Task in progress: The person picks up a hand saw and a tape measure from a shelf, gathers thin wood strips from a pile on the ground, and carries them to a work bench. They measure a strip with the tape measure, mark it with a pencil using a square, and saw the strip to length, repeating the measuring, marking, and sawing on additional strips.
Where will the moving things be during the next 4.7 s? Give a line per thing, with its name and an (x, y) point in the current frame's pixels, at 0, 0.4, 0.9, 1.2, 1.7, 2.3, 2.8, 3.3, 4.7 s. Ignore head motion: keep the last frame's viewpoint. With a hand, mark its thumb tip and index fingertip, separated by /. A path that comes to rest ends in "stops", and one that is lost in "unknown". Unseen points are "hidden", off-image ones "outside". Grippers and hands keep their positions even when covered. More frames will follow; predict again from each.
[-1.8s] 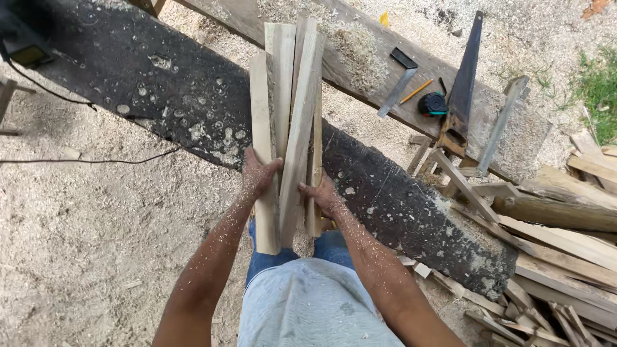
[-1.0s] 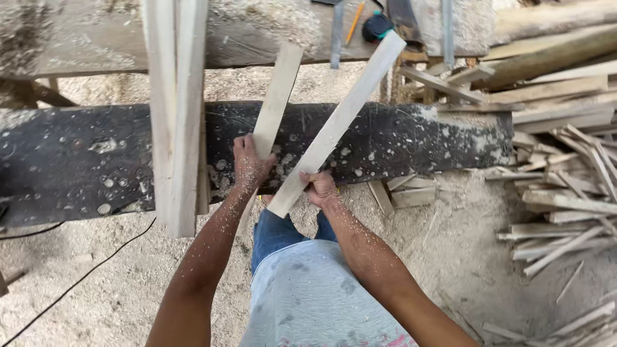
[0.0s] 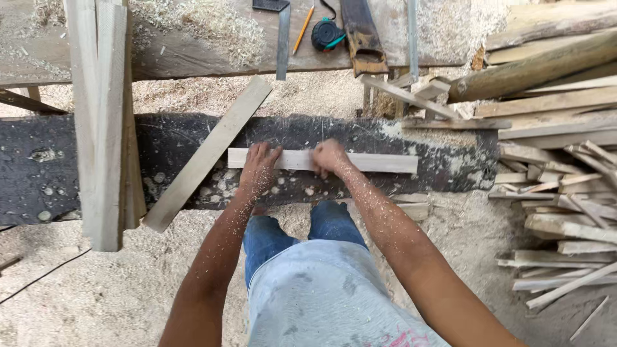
black and teal tape measure: (327, 35) (321, 36) (315, 156) (332, 165) (342, 159) (265, 160) (196, 160) (197, 155) (275, 162)
orange pencil: (303, 30) (303, 30) (303, 30) (303, 30) (303, 30) hidden hidden hidden (323, 74)
left hand: (274, 162)/(287, 137) (283, 159)/(287, 137) (324, 156)/(308, 131) (354, 171)/(337, 161) (364, 168)/(345, 151) (289, 159)/(262, 146) (219, 158)/(192, 150) (221, 158)/(193, 150) (293, 161)/(274, 154)
right hand: (306, 151)/(311, 164) (300, 55)/outside (302, 175)/(303, 137) (333, 173)/(335, 158) (403, 160)/(406, 158) (401, 145)/(419, 142) (304, 165)/(296, 140) (308, 168)/(301, 139) (325, 74)/(323, 67)

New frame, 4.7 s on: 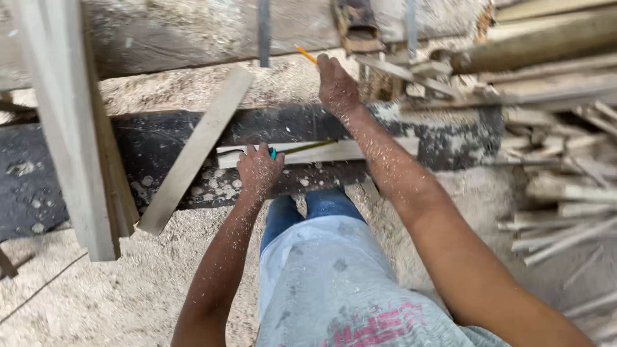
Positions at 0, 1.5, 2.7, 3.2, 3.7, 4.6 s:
short pale wood strip: (318, 151) (319, 169) (302, 175) stops
black and teal tape measure: (266, 154) (330, 157) (313, 168) (239, 188) (245, 184) (245, 187)
orange pencil: (309, 56) (396, 145) (372, 163) (354, 161) (297, 194) (302, 196)
left hand: (285, 152)/(265, 146) (356, 158)/(333, 149) (341, 171)/(310, 165) (263, 190)/(235, 185) (260, 187)/(237, 183) (263, 185)/(236, 181)
right hand: (313, 55)/(309, 47) (394, 160)/(402, 135) (367, 165)/(376, 154) (344, 159)/(347, 157) (268, 187)/(275, 182) (283, 186)/(285, 187)

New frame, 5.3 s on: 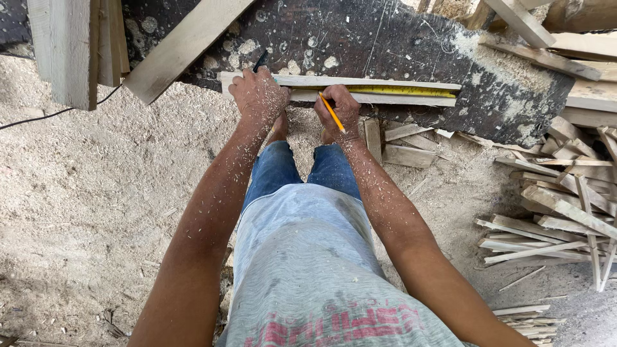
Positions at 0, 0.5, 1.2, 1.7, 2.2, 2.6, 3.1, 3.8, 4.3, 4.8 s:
short pale wood strip: (339, 90) (339, 90) (344, 87) (436, 35) (415, 58) (396, 78) (390, 111) (403, 96) (423, 98) (414, 91)
black and teal tape measure: (264, 85) (264, 85) (262, 50) (305, 26) (302, 41) stops
orange pencil: (333, 113) (332, 113) (352, 89) (443, 76) (419, 75) (393, 96) (415, 132) (414, 132) (422, 146) (435, 163)
metal try square with black handle: outside outside outside outside outside outside (426, 89) (413, 102) (420, 123) (427, 123)
left hand: (289, 92)/(260, 76) (291, 93)/(260, 75) (294, 39)/(265, 54) (342, 41)/outside outside outside (399, 119)/(392, 116) (405, 128)/(391, 122) (473, 102)/(489, 86) (464, 105)/(478, 88)
right hand: (315, 88)/(320, 89) (317, 87)/(323, 90) (344, 99)/(355, 60) (404, 63)/(439, 65) (397, 44)/(411, 71) (387, 63)/(386, 89) (435, 104)/(402, 122) (404, 113)/(405, 113) (414, 125)/(409, 125) (442, 139)/(433, 134)

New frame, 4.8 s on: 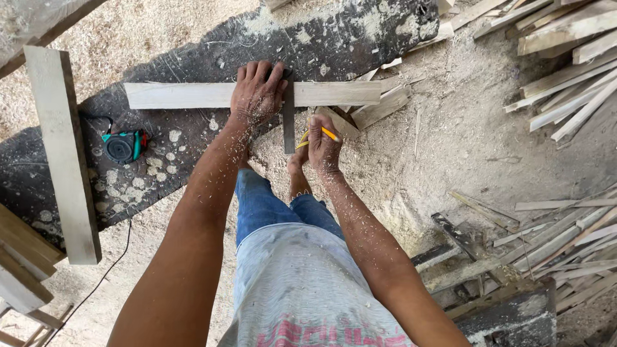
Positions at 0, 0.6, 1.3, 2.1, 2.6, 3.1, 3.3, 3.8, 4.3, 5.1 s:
orange pencil: (329, 133) (304, 129) (305, 117) (346, 105) (308, 117) (315, 104) (325, 114) (306, 125) (303, 115) (293, 100)
metal try square with black handle: (289, 109) (288, 111) (288, 111) (279, 78) (304, 93) (288, 69) (288, 69) (287, 70) (286, 69) (263, 77)
left hand: (295, 73)/(292, 50) (296, 75)/(293, 48) (294, 77)/(292, 52) (259, 46)/(248, 31) (299, 139)/(293, 97) (294, 127)/(301, 56) (295, 125)/(299, 55) (296, 124)/(298, 55) (293, 125)/(300, 57) (286, 116)/(271, 93)
right hand: (312, 111)/(308, 110) (293, 113)/(295, 94) (293, 100)/(294, 79) (335, 99)/(332, 103) (285, 109)/(286, 109) (296, 95)/(297, 110) (315, 97)/(309, 102) (294, 109)/(295, 90) (289, 94)/(290, 70) (276, 100)/(278, 96)

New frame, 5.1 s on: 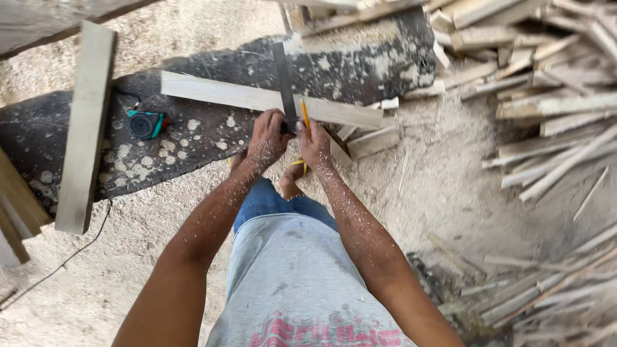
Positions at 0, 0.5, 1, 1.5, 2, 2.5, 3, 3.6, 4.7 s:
short pale wood strip: (272, 101) (232, 91) (219, 85) (240, 90) (299, 115) (392, 93) (405, 27) (384, 35) (383, 41)
orange pencil: (306, 117) (216, 5) outside outside outside outside hidden hidden hidden
metal try square with black handle: (285, 92) outside outside outside outside hidden hidden hidden hidden
hand saw with wooden handle: hidden outside outside outside (297, 56) (455, 89) (441, 43) (433, 37) (425, 47)
left hand: (299, 127)/(292, 105) (208, 80)/(174, 59) (181, 65)/(159, 48) (259, 99)/(248, 64) (323, 111)/(341, 87) (413, 101)/(426, 65) (425, 35)/outside (427, 8)/(393, 9) (421, 18)/(390, 14)
right hand: (294, 112)/(295, 109) (170, 3)/(177, 9) outside outside (361, 114)/(362, 115) (467, 156)/(463, 160) (472, 95)/(466, 105) (481, 72)/(477, 56) (471, 85)/(469, 69)

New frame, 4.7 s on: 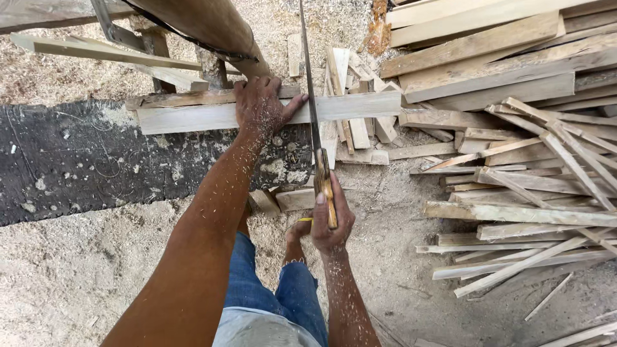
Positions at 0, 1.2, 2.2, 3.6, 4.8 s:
hand saw with wooden handle: (315, 130) (314, 115) (313, 122) (312, 99) (313, 124)
right hand: (324, 199)/(334, 175) (323, 190)/(331, 169) (320, 193)/(328, 173) (311, 161)/(319, 138) (318, 190)/(321, 169)

